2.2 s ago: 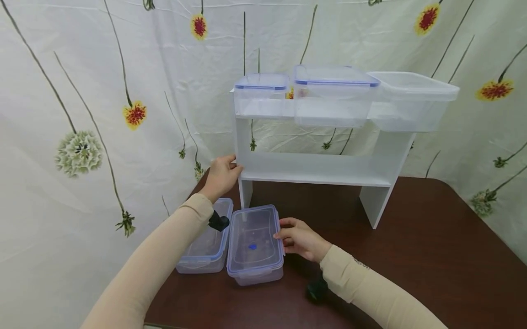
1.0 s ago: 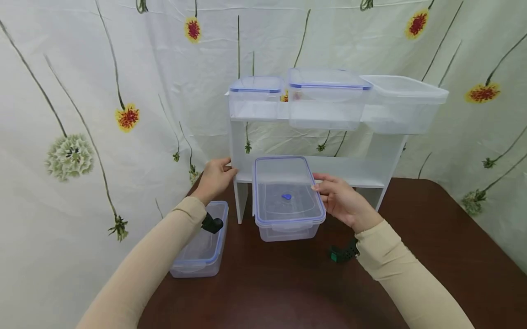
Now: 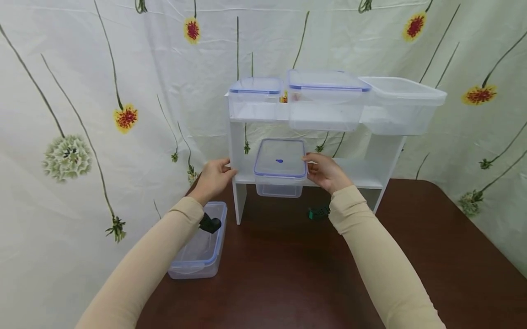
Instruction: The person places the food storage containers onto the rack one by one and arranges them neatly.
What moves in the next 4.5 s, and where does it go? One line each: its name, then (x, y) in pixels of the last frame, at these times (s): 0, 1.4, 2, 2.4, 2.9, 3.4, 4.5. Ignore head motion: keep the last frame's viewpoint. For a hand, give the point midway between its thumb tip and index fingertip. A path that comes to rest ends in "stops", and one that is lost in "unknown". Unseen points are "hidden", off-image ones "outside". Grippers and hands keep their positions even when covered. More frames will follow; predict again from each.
clear container with blue-rimmed lid and blue vent: (280, 167) (259, 165) stops
right hand: (293, 155) (272, 155) (289, 164) (270, 192) (223, 221) (212, 228) (214, 233)

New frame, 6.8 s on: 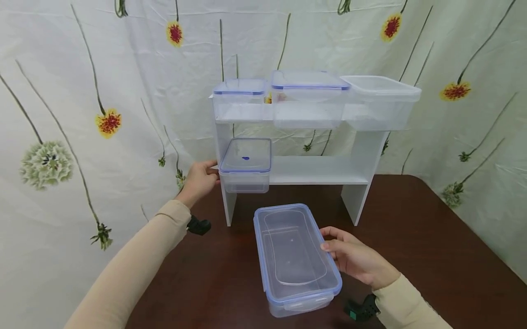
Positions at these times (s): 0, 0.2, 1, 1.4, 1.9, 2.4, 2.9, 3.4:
clear container with plain blue-rimmed lid: (295, 260) (310, 247) (327, 192) (320, 177) (312, 169) (306, 166) (301, 165) hidden
right hand: (308, 242) (323, 232) (338, 182) (332, 167) (323, 160) (316, 155) (311, 155) unknown

